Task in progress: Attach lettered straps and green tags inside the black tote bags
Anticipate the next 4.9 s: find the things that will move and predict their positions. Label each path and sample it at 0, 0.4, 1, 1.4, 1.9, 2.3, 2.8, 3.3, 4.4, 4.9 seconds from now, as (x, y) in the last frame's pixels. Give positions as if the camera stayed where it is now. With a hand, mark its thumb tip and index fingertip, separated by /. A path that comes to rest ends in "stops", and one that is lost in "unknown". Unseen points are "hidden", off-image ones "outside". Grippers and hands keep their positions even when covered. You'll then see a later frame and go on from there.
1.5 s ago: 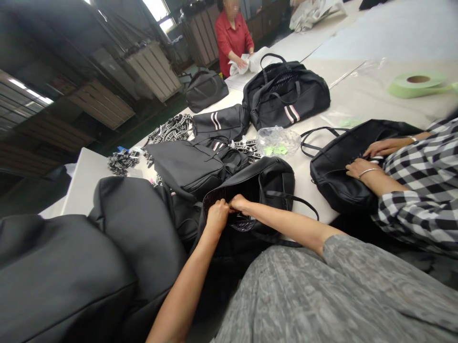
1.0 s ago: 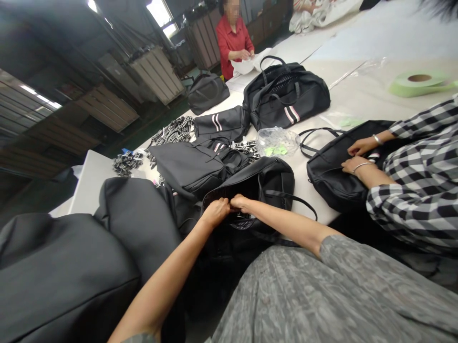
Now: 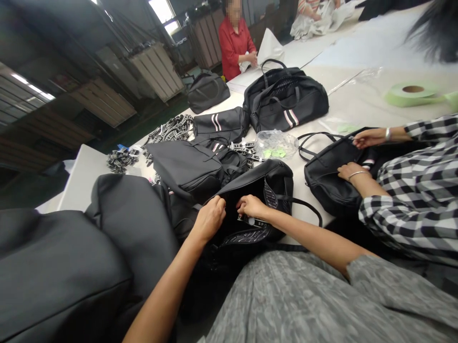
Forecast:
black strap with white lettering: (248, 220) (239, 213) (238, 220) (238, 218) (239, 219) (240, 220) (241, 221) (240, 218) (234, 218) (235, 218)
left hand: (223, 208)/(225, 209) (230, 211)/(232, 209) (237, 219)/(239, 214) (235, 210)/(236, 210) (231, 209)/(230, 208) (227, 205)/(225, 204) (227, 206)/(225, 204) (224, 207)/(225, 206) (232, 216)/(234, 213) (233, 216)/(235, 213)
right hand: (238, 214)/(236, 211) (242, 210)/(239, 207) (239, 214)/(235, 216) (241, 211)/(238, 207) (233, 217)/(231, 212) (228, 212)/(227, 208) (228, 209)/(226, 212) (231, 201)/(230, 202) (235, 215)/(235, 216) (236, 216)/(234, 219)

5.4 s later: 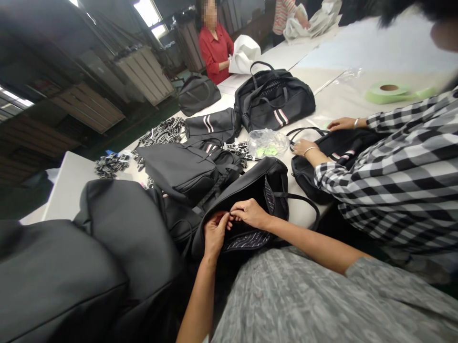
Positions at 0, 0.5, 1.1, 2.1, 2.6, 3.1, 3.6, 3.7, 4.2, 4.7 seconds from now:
black tote bag with striped trim: (242, 211) (242, 211) (242, 211) (241, 218) (248, 222) (251, 217) (240, 215) (240, 213) (246, 213) (247, 210)
left hand: (229, 214)/(229, 214) (230, 214)/(230, 215) (229, 215)/(229, 212) (221, 225)/(223, 218) (230, 275)/(235, 267) (225, 229)/(218, 213) (269, 233)/(262, 216) (263, 224)/(261, 223) (236, 208)/(234, 210) (247, 210)/(244, 205)

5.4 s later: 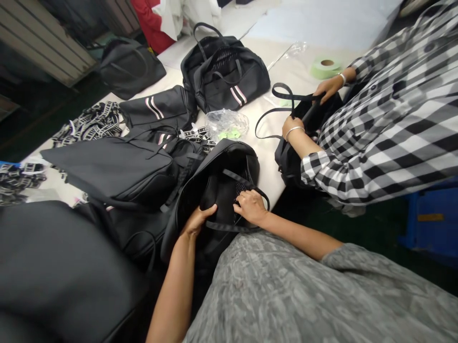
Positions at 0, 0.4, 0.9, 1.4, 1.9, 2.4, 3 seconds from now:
right hand: (235, 204)/(238, 203) (236, 204)/(237, 204) (249, 190)/(248, 192) (239, 201)/(236, 198) (237, 202)/(237, 201) stops

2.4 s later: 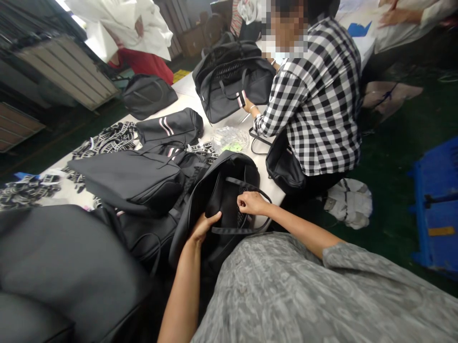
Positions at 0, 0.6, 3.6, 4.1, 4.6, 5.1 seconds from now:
black tote bag with striped trim: (217, 206) (217, 207) (213, 173) (143, 79) (236, 78) (230, 104)
right hand: (242, 207)/(240, 207) (240, 207)/(238, 208) (238, 214)/(229, 188) (209, 145)/(201, 138) (225, 105)/(239, 105) (216, 123)/(218, 120)

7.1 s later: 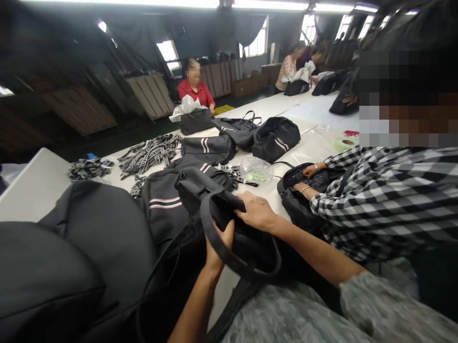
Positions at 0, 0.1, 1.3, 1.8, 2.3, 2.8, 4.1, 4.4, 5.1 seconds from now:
black tote bag with striped trim: (225, 224) (229, 223) (236, 259) (229, 264) (227, 256) (222, 268) hidden hidden (235, 235)
left hand: (230, 219)/(217, 209) (223, 220)/(213, 209) (216, 206)/(213, 203) (220, 218)/(215, 223) (200, 236)/(201, 227) (199, 244)/(199, 248) unknown
right hand: (239, 208)/(238, 197) (243, 198)/(241, 197) (276, 290)/(287, 303) (288, 240)/(290, 246) (235, 228)/(238, 226) (223, 269)/(223, 257) (254, 174)/(251, 174) (247, 178)/(249, 178) (251, 170)/(249, 170)

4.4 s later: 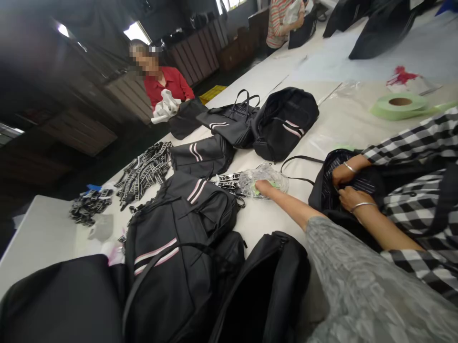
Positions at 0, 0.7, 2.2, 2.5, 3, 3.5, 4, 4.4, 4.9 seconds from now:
black tote bag with striped trim: hidden outside outside outside outside (244, 312) outside outside outside
small green tag: (256, 190) (249, 197) hidden hidden hidden hidden hidden hidden hidden
black strap with white lettering: hidden hidden hidden (251, 228) (239, 199) (254, 205) outside outside outside
right hand: (254, 190)/(257, 190) (256, 201)/(254, 199) unknown

